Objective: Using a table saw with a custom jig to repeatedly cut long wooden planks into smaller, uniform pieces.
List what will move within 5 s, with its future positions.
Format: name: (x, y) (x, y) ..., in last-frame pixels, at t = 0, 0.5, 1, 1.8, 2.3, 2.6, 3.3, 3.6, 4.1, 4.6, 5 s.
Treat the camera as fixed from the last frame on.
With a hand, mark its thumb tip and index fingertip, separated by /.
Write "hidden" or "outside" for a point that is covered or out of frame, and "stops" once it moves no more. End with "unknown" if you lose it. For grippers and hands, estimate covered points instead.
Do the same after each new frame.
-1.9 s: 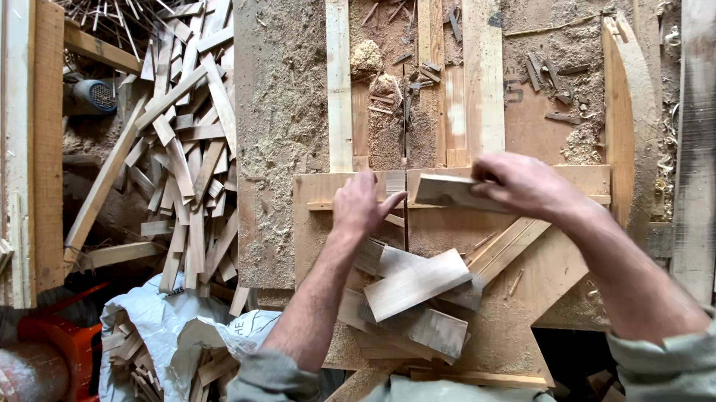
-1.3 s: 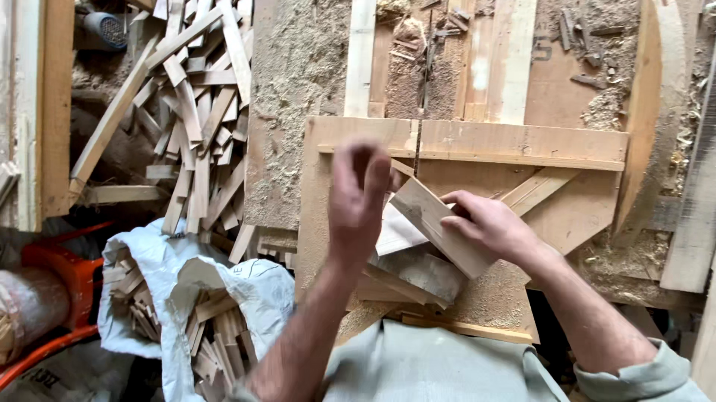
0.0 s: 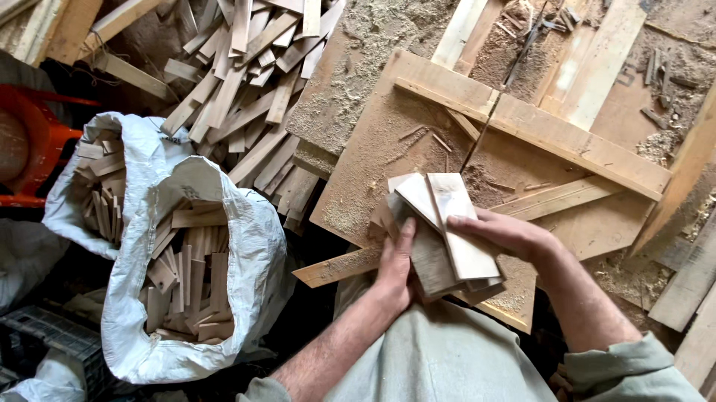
short wooden slat: (462, 227) (441, 148) (330, 238) (244, 268) hidden hidden hidden hidden hidden hidden hidden
bunch of short wooden slats: (439, 240) (420, 160) (331, 221) (254, 265) (186, 310) (186, 310) (186, 310) hidden hidden hidden hidden
large white sack of wood pieces: (196, 268) (196, 268) (196, 268) (226, 266) (209, 271) (209, 276) (170, 266) (214, 180) stops
long tapered grey plank: hidden hidden hidden hidden hidden hidden hidden (691, 335) outside outside outside
left hand: (415, 213)/(398, 224) (412, 210)/(378, 153) (260, 255)/(293, 222) (248, 358)/(244, 369) (239, 401)/outside (261, 366)/(244, 361) (239, 320)/(215, 329) (284, 273)/(277, 282) (375, 259)/(377, 259) (443, 244)/(447, 243) (529, 149)/(532, 114)
right hand: (449, 222)/(449, 213) (430, 227)/(419, 181) (318, 255)/(325, 206) (227, 281)/(243, 263) (264, 354)/(250, 326) (270, 337)/(268, 318) (313, 321)/(320, 296) (410, 310)/(419, 290) (622, 359)/(679, 364) (683, 377)/(693, 373) (565, 266)/(567, 233)

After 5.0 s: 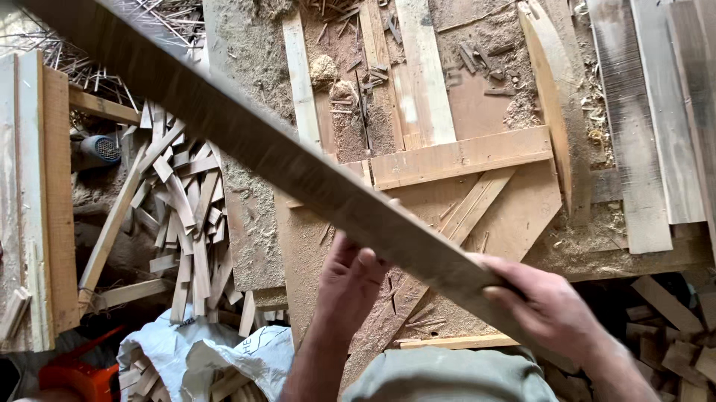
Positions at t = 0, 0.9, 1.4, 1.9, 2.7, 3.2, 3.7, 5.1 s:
wooden crosscut sled jig: (414, 240) (414, 240) (419, 242) (420, 239) (413, 172) (417, 234) (413, 238) (411, 188)
long tapered grey plank: (291, 168) (202, 227) (209, 202) (215, 195) (217, 125) (211, 178) (230, 182) (260, 129)
left hand: (368, 251)/(366, 205) (255, 228)/(252, 231) (271, 202)/(264, 208) (340, 207)/(344, 177) (332, 146)/(338, 115) (337, 202)/(343, 169) (379, 188)/(378, 163) (326, 162)/(331, 131)
right hand: (495, 292)/(481, 256) (439, 197)/(438, 189) (416, 186)/(415, 173) (421, 185)/(418, 174) (407, 112)/(407, 109) (403, 166)/(402, 144) (542, 5)/outside (408, 134)/(398, 108)

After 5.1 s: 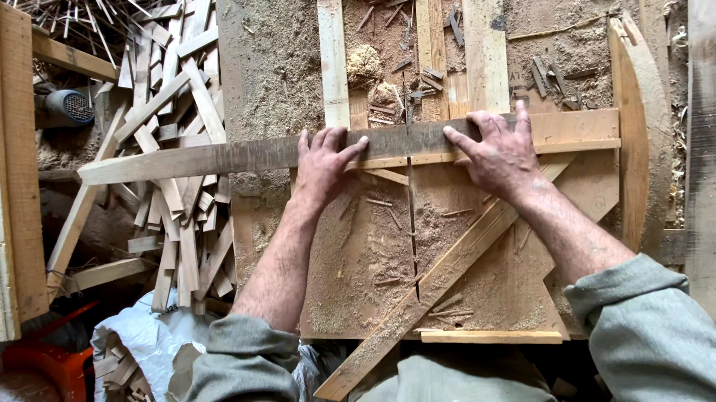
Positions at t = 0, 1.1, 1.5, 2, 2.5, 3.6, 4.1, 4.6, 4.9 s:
wooden crosscut sled jig: (453, 223) (450, 291) (450, 291) (452, 258) (453, 206) (450, 291) (453, 280) (454, 215) (456, 231)
long tapered grey plank: (296, 152) (317, 208) (333, 209) (331, 177) (333, 125) (370, 204) (365, 194) (365, 130) (360, 143)
left hand: (354, 176)/(366, 144) (446, 221)/(451, 197) (456, 221)/(460, 200) (359, 208)/(371, 173) (362, 157)/(375, 125) (468, 215)/(470, 199) (359, 227)/(366, 192) (361, 161)/(368, 138) (360, 170)/(366, 148)
right hand: (456, 159)/(449, 127) (481, 304)/(478, 291) (464, 235)/(462, 179) (455, 193)/(446, 159) (458, 142)/(448, 109) (492, 249)/(500, 205) (461, 209)/(450, 178) (472, 144)/(458, 113) (464, 151)/(454, 120)

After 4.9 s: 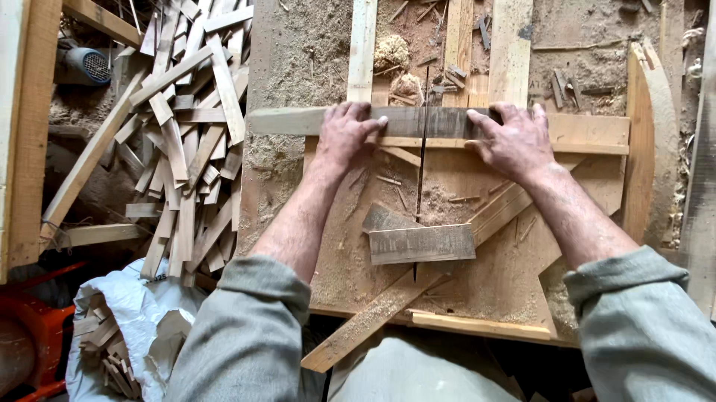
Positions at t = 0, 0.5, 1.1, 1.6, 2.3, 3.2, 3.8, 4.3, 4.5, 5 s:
wooden crosscut sled jig: (459, 218) (447, 283) (447, 283) (452, 243) (450, 245) (440, 257) stops
long tapered grey plank: (375, 121) (372, 187) (419, 190) (414, 153) (411, 155) (398, 192) hidden hidden hidden hidden
stack of short grey-brown slats: (420, 240) (419, 315) (422, 302) (422, 302) (422, 302) (422, 302) (426, 321) (363, 305) (376, 337) outside
left hand: (371, 149)/(381, 127) (413, 211)/(420, 189) (466, 210)/(469, 192) (374, 183)/(388, 153) (382, 177)/(386, 143) (380, 192)/(379, 174) (410, 344)/(412, 353) (387, 329)/(351, 307) (391, 362)/(337, 332) outside/(232, 401)
right hand: (476, 141)/(471, 108) (449, 297)/(452, 286) (474, 223)/(471, 171) (472, 180)/(464, 144) (468, 169)/(471, 130) (412, 210)/(416, 195) (434, 320)/(429, 280) (388, 330)/(394, 296) (376, 337)/(377, 294) outside/(274, 401)

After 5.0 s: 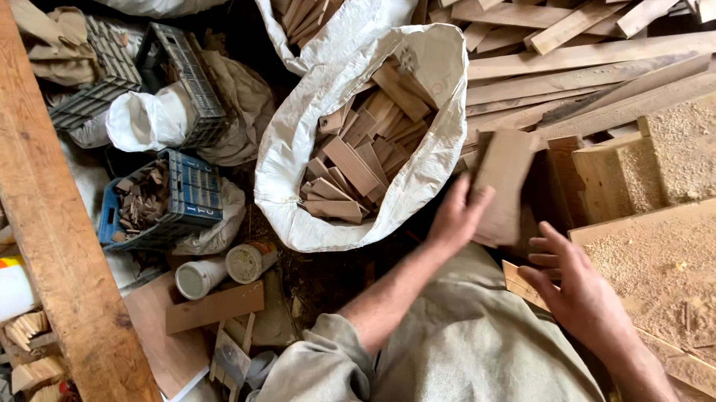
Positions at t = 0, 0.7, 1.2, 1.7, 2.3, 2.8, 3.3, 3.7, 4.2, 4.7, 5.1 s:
large white sack of wood pieces: (364, 145) (364, 145) (364, 148) (371, 152) (364, 158) (315, 157) (347, 140) (345, 146) (344, 124) (299, 132) (282, 168)
stack of short grey-brown slats: (501, 186) (408, 156) (386, 164) stops
left hand: (488, 188)/(487, 170) (420, 189)/(394, 180) (447, 242)/(455, 221) (377, 117)/(351, 100) (337, 96)/(333, 111) (245, 81)/(257, 97) (311, 230)/(280, 219) (239, 264)/(251, 268) (245, 246)/(248, 251) (224, 212)/(227, 207) (244, 234)/(247, 234)
right hand: (527, 276)/(545, 226) (540, 322)/(546, 297) (477, 258)/(485, 238) (410, 167)/(464, 155) (462, 173)/(463, 192) (387, 189)/(383, 199) (424, 191)/(427, 212) (425, 131)/(472, 103) (450, 47)/(439, 41) (404, 105)/(389, 111) (396, 213)/(394, 230)

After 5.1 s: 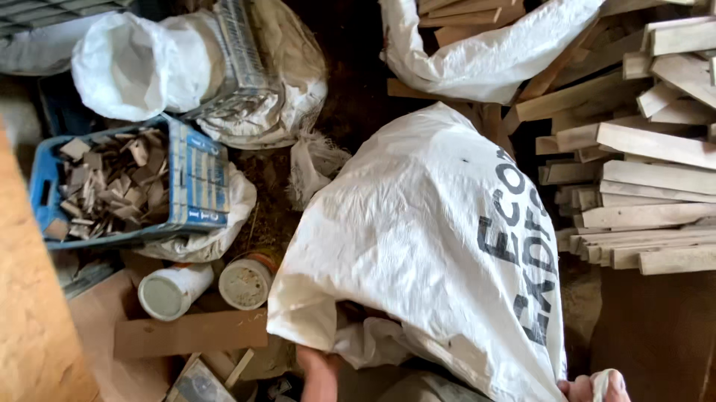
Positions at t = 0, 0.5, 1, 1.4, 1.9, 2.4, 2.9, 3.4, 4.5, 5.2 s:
large white sack of wood pieces: (431, 257) (492, 265) (530, 252) (512, 246) (518, 228) (497, 257) (488, 275) (541, 333) hidden hidden
left hand: (305, 305)/(315, 311) (286, 302)/(303, 303) (277, 296)/(272, 287) (376, 235)/(372, 227) (413, 233)/(400, 217) (392, 359)/(410, 365) (392, 385)/(402, 399) outside outside outside
right hand: (606, 372)/(602, 399) outside/(710, 301) outside (575, 223)/(563, 222) (527, 248)/(529, 215) (549, 373)/(534, 357) outside outside outside outside

